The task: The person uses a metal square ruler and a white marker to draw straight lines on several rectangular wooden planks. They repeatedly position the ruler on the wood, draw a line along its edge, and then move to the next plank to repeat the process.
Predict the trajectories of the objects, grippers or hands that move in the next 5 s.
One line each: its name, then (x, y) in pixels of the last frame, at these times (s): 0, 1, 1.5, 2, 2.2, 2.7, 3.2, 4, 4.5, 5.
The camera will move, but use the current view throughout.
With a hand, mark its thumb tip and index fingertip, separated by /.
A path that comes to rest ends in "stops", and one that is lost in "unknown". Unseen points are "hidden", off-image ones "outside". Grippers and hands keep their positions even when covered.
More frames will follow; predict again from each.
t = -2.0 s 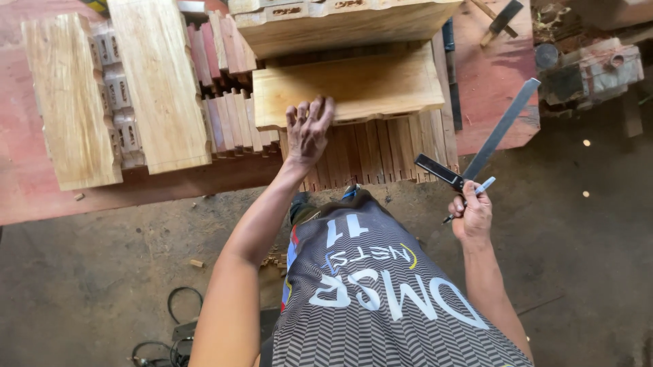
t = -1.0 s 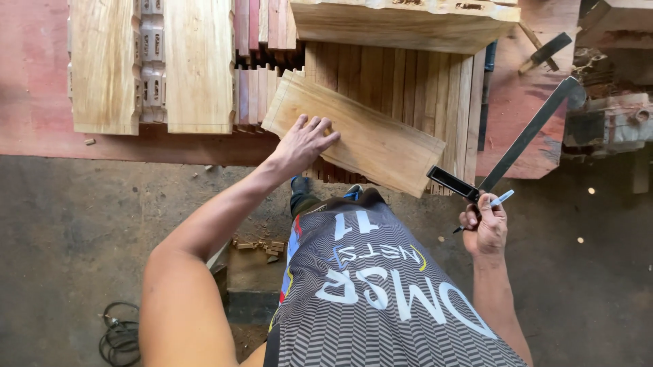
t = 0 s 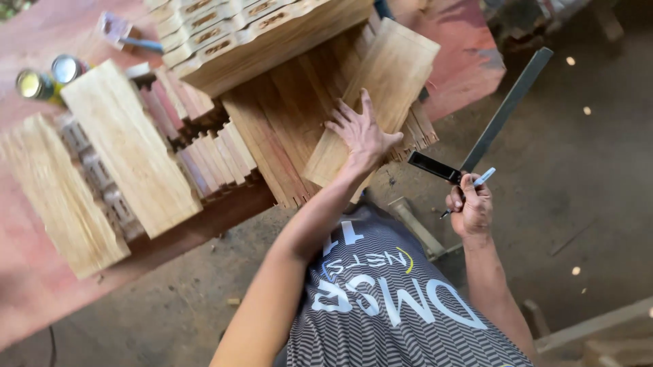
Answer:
light wooden plank: (372, 107) (366, 122) stops
metal try square with black handle: (494, 128) (324, 173) (307, 155) (306, 165) (303, 165) (305, 166) (304, 166) (307, 168) stops
white marker pen: (469, 192) (391, 207) (356, 217) (342, 214) (341, 217) (347, 223) (375, 247) (357, 229) (354, 226) (353, 225)
left hand: (404, 142)/(362, 92) (329, 179)/(334, 178) (308, 161)/(311, 155) (303, 170)/(310, 160) stops
right hand: (467, 175)/(462, 177) (376, 198)/(377, 192) (355, 211)/(365, 199) (342, 208)/(348, 188) (343, 212)/(350, 191) (347, 214)/(361, 197) (388, 239)/(375, 225) (353, 219)/(358, 220) (353, 215)/(352, 216) (351, 215)/(351, 216)

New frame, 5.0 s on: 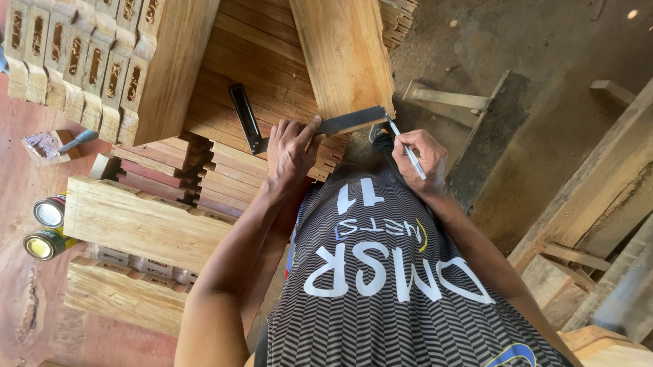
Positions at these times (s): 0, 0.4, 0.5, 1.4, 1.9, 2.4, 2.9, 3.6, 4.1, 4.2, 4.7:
metal try square with black handle: (321, 129) (319, 127) (326, 122) (373, 67) stops
white marker pen: (407, 148) (429, 149) (444, 159) (413, 132) (408, 132) (406, 130) (406, 130) (430, 145) (425, 141) stops
left hand: (322, 135)/(320, 121) (326, 135)/(319, 120) (332, 131)/(322, 118) (366, 154)/(385, 120) (367, 145)/(382, 119) (369, 148)/(382, 118) (369, 145)/(382, 119) (358, 146)/(381, 119) stops
right hand: (397, 140)/(398, 141) (424, 138)/(420, 140) (437, 137)/(430, 141) (381, 128)/(382, 132) (381, 127)/(379, 130) (382, 127)/(380, 134) (383, 127)/(380, 132) (424, 141)/(418, 132) (419, 138)/(413, 130) stops

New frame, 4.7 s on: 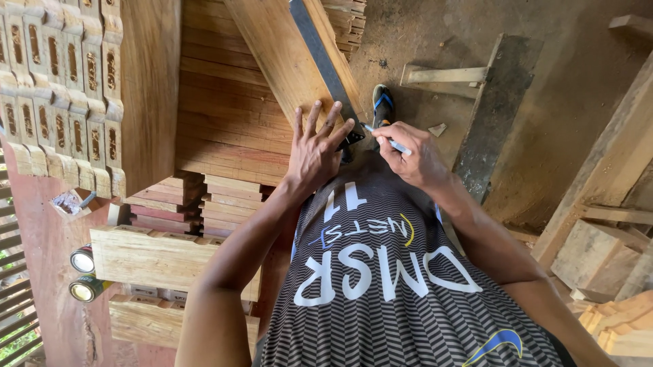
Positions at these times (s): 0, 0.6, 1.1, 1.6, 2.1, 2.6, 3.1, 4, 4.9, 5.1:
light wooden plank: (289, 43) (289, 43) (291, 24) (295, 31) (322, 31) (290, 28) (277, 58) stops
metal try square with black handle: (328, 71) (331, 73) (439, 13) outside (620, 52) (532, 62) (308, 78) (307, 141) stops
white marker pen: (388, 140) (375, 127) (478, 82) (517, 83) (552, 139) (483, 159) (369, 127) (390, 119) (392, 114) (391, 113)
left hand: (337, 154)/(352, 123) (349, 137)/(343, 112) outside (343, 6)/outside (339, 82)/(394, 78) (302, 79)/(343, 73) (306, 114)/(309, 109) (302, 153)/(298, 146) stops
right hand: (379, 136)/(374, 136) (358, 128)/(368, 144) (453, 76)/(448, 99) (502, 61)/(493, 82) (561, 109)/(543, 119) (480, 130)/(467, 140) (355, 135)/(345, 128) (374, 116)/(368, 109) stops

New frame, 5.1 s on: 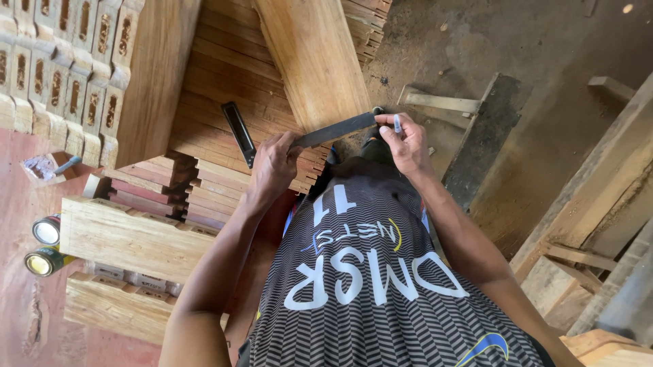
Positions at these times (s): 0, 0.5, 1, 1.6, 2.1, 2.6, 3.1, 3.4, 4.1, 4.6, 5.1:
metal try square with black handle: (311, 139) (309, 141) (305, 141) (305, 141) (302, 143) (289, 53) (316, 89) (318, 102) (312, 102) (313, 100) (311, 95)
white marker pen: (397, 125) (382, 146) (355, 154) (353, 153) (380, 144) (347, 151) (367, 137) (364, 118) (335, 105) (321, 104) (300, 142)
left hand: (303, 149)/(302, 140) (303, 149)/(300, 145) (301, 150)/(299, 145) (302, 150)/(299, 145) (295, 150)/(294, 140) (291, 86)/(307, 73) (346, 140)/(346, 138) (343, 148)/(348, 146) (339, 145)/(343, 144) stops
right hand: (382, 128)/(378, 119) (394, 120)/(357, 145) (325, 150)/(329, 149) (323, 150)/(328, 149) (346, 133)/(347, 133) (346, 155)/(330, 138) (368, 155)/(353, 142) (362, 133)/(353, 129) (340, 125)/(329, 125) (319, 119)/(320, 121) (301, 157)/(301, 159)

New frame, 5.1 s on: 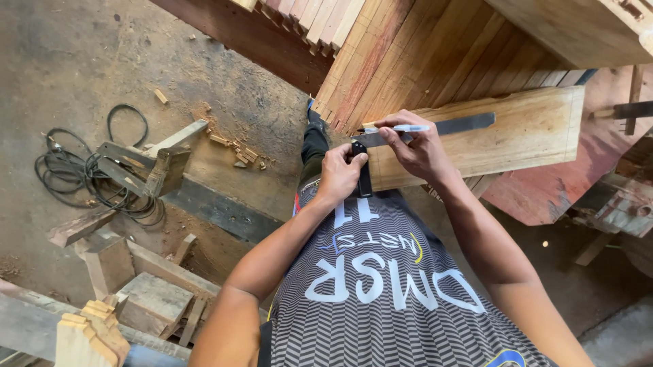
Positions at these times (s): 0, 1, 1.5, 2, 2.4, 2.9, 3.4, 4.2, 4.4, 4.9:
metal try square with black handle: (416, 133) (407, 136) (412, 133) (411, 135) (408, 136) (410, 134) (400, 150) (456, 146) (452, 145) (383, 143)
white marker pen: (396, 129) (407, 125) (400, 127) (406, 131) (410, 126) (392, 131) (385, 154) (430, 141) (430, 137) (313, 103)
left hand: (363, 153)/(363, 155) (363, 154)/(362, 156) (363, 152)/(363, 151) (363, 151)/(363, 151) (363, 150)/(364, 150) (364, 149)/(365, 149) (360, 158)/(360, 159) (314, 176)/(311, 176) (291, 171)/(298, 179) (224, 153)/(226, 163)
right hand: (379, 128)/(376, 127) (390, 128)/(385, 129) (384, 129)/(378, 128) (390, 133)/(385, 134) (393, 127)/(389, 129) (380, 132)/(377, 133) (373, 170)/(377, 163) (409, 151)/(426, 158) (408, 147)/(424, 156) (297, 109)/(311, 106)

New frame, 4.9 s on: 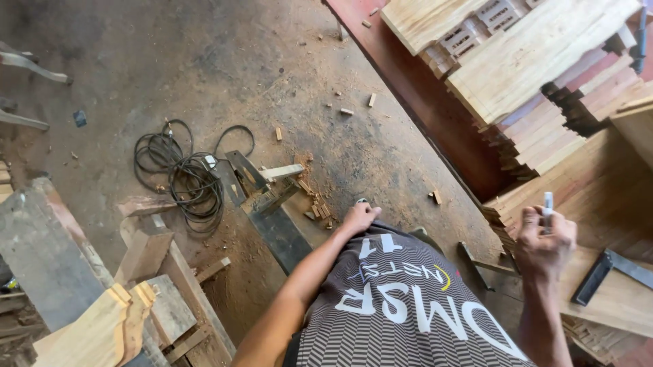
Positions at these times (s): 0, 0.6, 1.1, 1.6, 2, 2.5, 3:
white marker pen: (548, 211) (415, 124) (379, 74) (381, 111) (392, 96) (395, 89) (363, 82)
left hand: (380, 208)/(371, 217) (308, 248)/(305, 252) (345, 241)/(345, 243) (350, 230)/(347, 235) (346, 222)/(343, 221) (313, 175)/(312, 180) (289, 146)/(291, 150)
right hand: (531, 210)/(536, 211) (410, 135)/(416, 133) (385, 81)/(385, 84) (381, 116)/(387, 112) (394, 101)/(407, 98) (394, 103)/(393, 93) (356, 88)/(372, 93)

